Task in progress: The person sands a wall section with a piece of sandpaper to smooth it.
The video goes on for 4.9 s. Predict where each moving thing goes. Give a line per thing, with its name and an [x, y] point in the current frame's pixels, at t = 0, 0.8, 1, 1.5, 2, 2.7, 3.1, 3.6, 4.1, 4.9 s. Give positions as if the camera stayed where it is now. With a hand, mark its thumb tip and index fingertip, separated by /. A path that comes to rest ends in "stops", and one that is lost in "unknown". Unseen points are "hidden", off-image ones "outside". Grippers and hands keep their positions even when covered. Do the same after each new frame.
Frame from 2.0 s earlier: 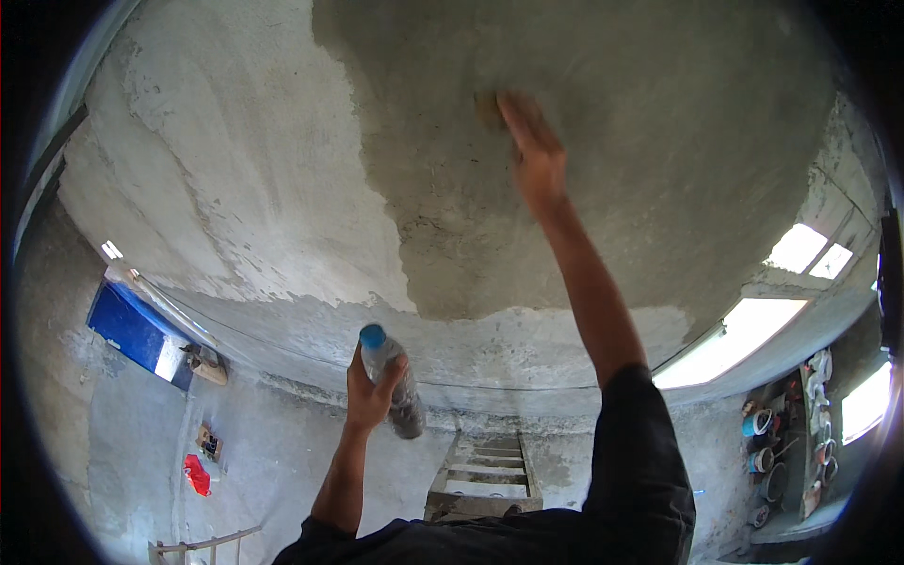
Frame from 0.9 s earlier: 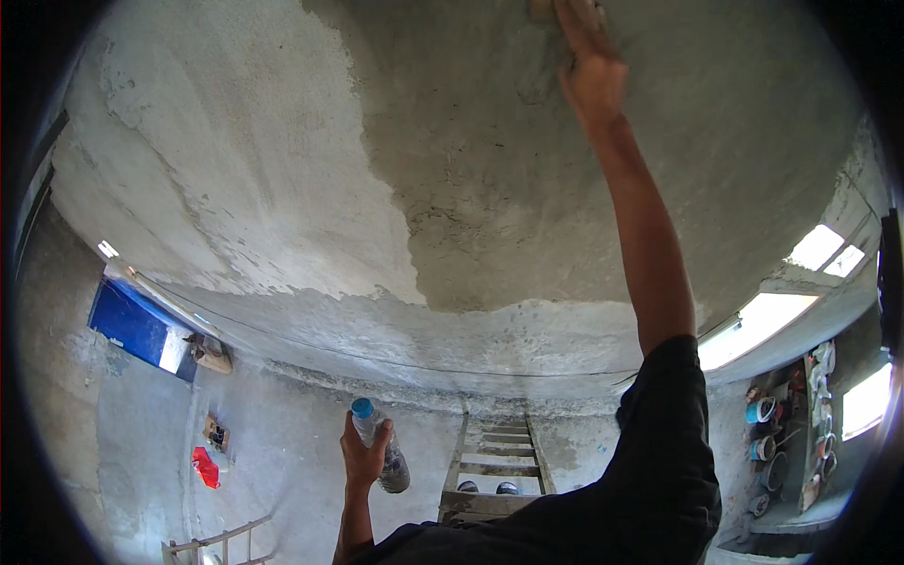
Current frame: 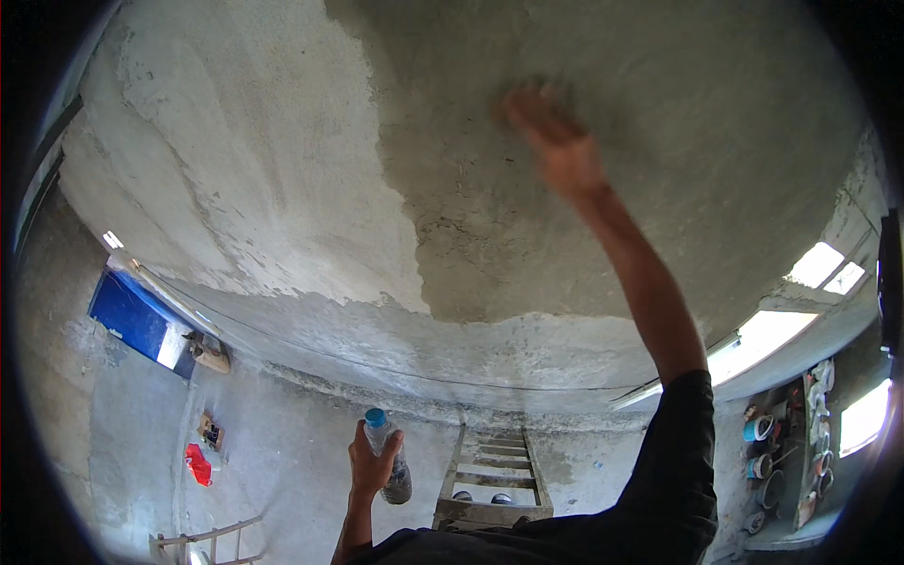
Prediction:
clear plastic bottle with blue cap: [387, 456] [393, 457] [394, 457] [405, 461] [414, 472] [423, 449] [384, 466] [388, 465] [389, 474] [399, 477]
small brown sanding pad: [520, 106] [534, 124] [538, 124] [499, 243] [485, 447] [548, 195] [448, 123] [463, 139] [485, 124] [552, 81]
left hand: [399, 434]/[382, 429] [406, 436]/[389, 431] [409, 435]/[391, 429] [423, 441]/[404, 431] [453, 470]/[441, 454] [440, 440]/[419, 424] [395, 454]/[377, 445] [402, 455]/[382, 444] [403, 462]/[383, 452] [415, 468]/[395, 456]
right hand: [540, 128]/[510, 99] [548, 147]/[538, 115] [548, 148]/[537, 115] [508, 255]/[493, 236] [480, 445]/[477, 439] [549, 201]/[559, 176] [479, 141]/[478, 101] [489, 150]/[487, 118] [511, 135]/[502, 101] [544, 110]/[548, 79]

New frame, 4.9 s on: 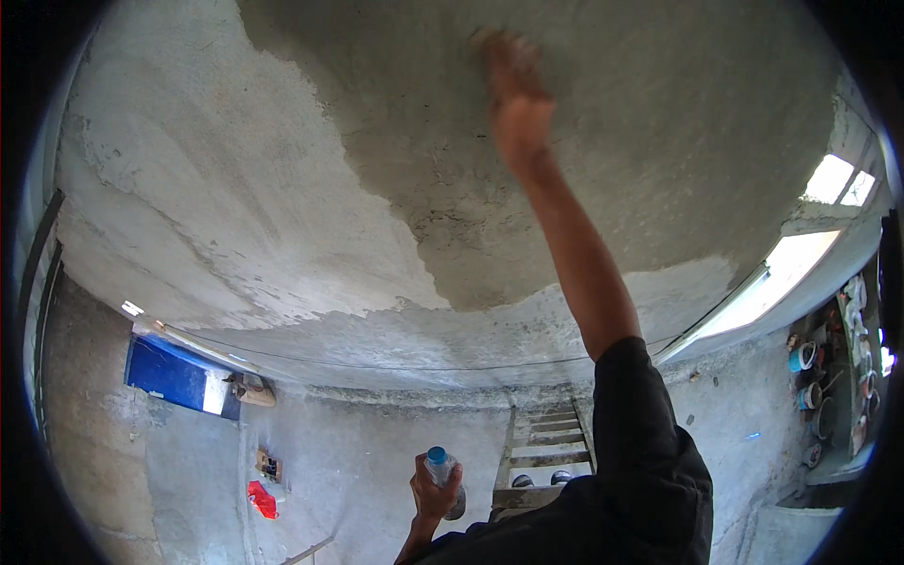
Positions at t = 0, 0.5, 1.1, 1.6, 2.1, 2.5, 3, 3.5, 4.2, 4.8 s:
clear plastic bottle with blue cap: [445, 479] [447, 480] [451, 480] [452, 479] [452, 479] [454, 478] [454, 477] [455, 473] [471, 465] [483, 459]
small brown sanding pad: [497, 48] [513, 56] [471, 119] [499, 97] [521, 65] [499, 124] [497, 145] [496, 152] [536, 423] [562, 294]
left hand: [459, 467]/[437, 458] [461, 469]/[439, 460] [467, 468]/[445, 458] [470, 468]/[448, 457] [470, 468]/[448, 458] [471, 466]/[449, 458] [473, 466]/[450, 454] [474, 462]/[453, 449] [511, 462]/[499, 441] [500, 452]/[477, 437]
right hand: [498, 79]/[492, 47] [516, 85]/[507, 56] [494, 123]/[478, 98] [511, 110]/[499, 80] [522, 90]/[510, 61] [516, 130]/[503, 103] [510, 148]/[503, 122] [509, 170]/[507, 156] [534, 429]/[531, 421] [565, 306]/[557, 295]

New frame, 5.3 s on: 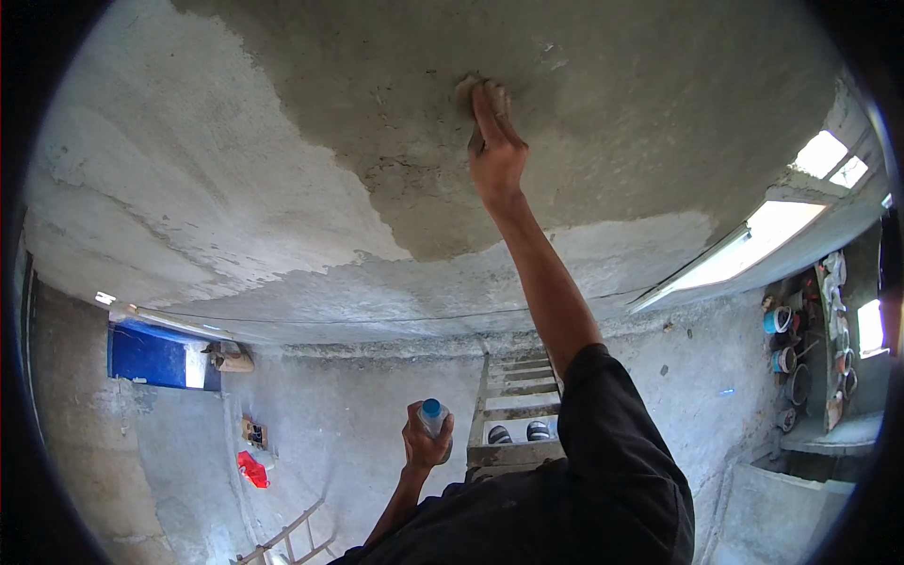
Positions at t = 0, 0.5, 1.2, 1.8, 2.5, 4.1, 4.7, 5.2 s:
small brown sanding pad: [477, 97] [471, 123] [544, 46] [499, 100] [556, 50] [520, 56] [495, 126] [499, 121]
right hand: [500, 115]/[493, 80] [492, 132]/[481, 101] [544, 77]/[544, 46] [505, 114]/[504, 86] [543, 92]/[550, 56] [529, 79]/[528, 46] [507, 138]/[499, 112] [516, 132]/[509, 105]

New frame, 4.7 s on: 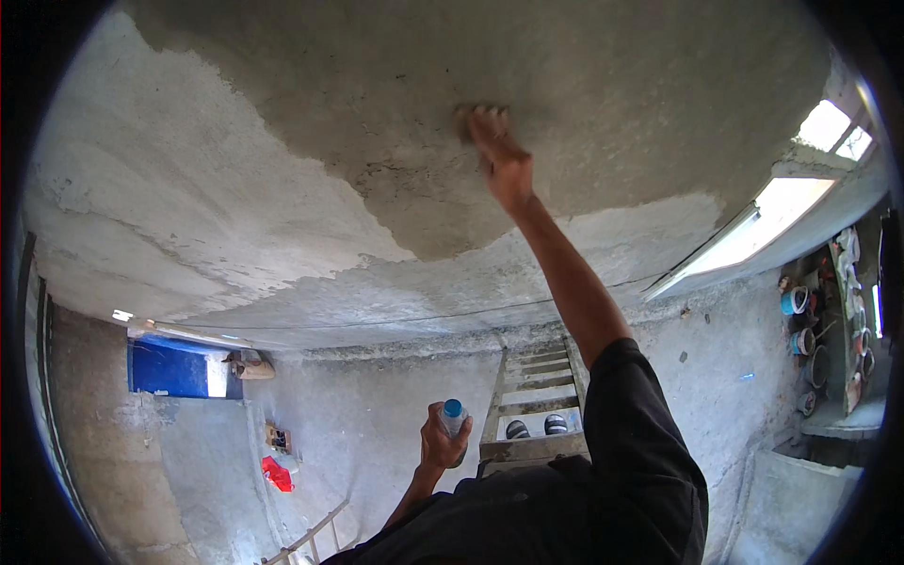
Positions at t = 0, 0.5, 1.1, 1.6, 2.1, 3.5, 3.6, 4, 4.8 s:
clear plastic bottle with blue cap: [452, 428] [451, 429] [450, 432] [466, 419] [500, 419] [450, 429] [448, 429] [452, 427] [455, 431]
small brown sanding pad: [477, 123] [480, 118] [525, 65] [513, 346] [562, 392] [411, 86] outside [429, 38] [382, 88]
left hand: [471, 421]/[448, 407] [469, 420]/[446, 407] [468, 423]/[446, 410] [489, 413]/[467, 396] [524, 418]/[518, 410] [468, 425]/[448, 408] [466, 428]/[446, 411] [470, 427]/[449, 408] [472, 434]/[452, 416]
right hand: [492, 134]/[480, 109] [500, 127]/[488, 101] [518, 100]/[516, 69] [512, 340]/[513, 339] [554, 388]/[554, 380] [435, 112]/[395, 81] [457, 35]/outside [457, 69]/[416, 32] [425, 92]/[377, 76]

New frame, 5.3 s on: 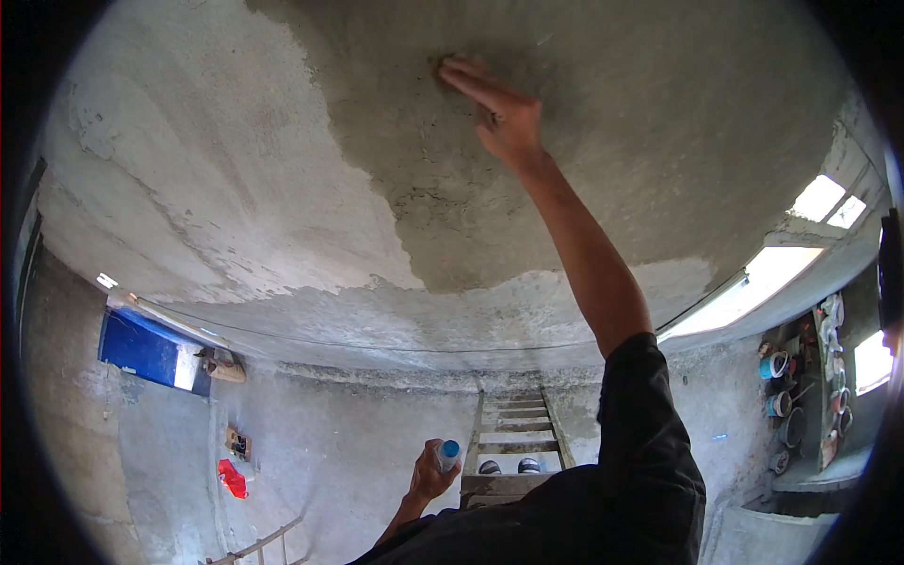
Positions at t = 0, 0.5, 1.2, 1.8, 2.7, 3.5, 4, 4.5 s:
small brown sanding pad: [452, 73] [513, 33] [478, 91] [485, 96] [497, 72] [433, 136] [444, 133] [456, 115]
right hand: [491, 92]/[457, 62] [529, 69]/[502, 36] [508, 113]/[468, 92] [506, 122]/[483, 93] [512, 107]/[488, 79] [469, 139]/[437, 137] [476, 139]/[444, 131] [479, 122]/[459, 95]

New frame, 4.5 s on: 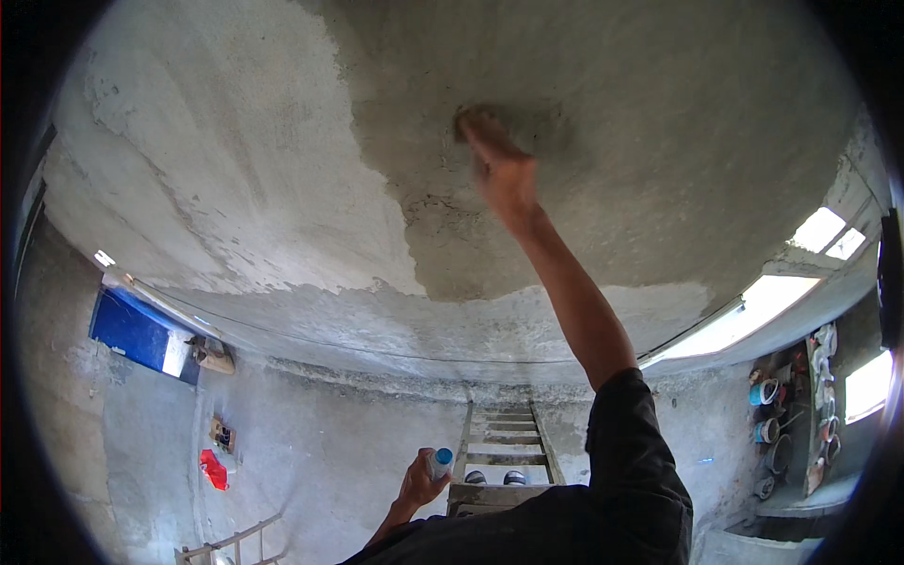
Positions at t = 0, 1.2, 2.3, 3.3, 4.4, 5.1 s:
clear plastic bottle with blue cap: [438, 468] [435, 466] [463, 468] [453, 458] [409, 474] [409, 476]
small brown sanding pad: [472, 126] [550, 112] [526, 452] [563, 430] [544, 72] [413, 99]
left hand: [450, 473]/[435, 454] [448, 472]/[433, 454] [497, 480]/[489, 458] [468, 465]/[452, 442] [422, 468]/[400, 453] [423, 470]/[401, 456]
right hand: [494, 135]/[477, 107] [558, 138]/[547, 108] [524, 445]/[522, 439] [566, 426]/[565, 425] [520, 80]/[552, 57] [439, 114]/[434, 62]

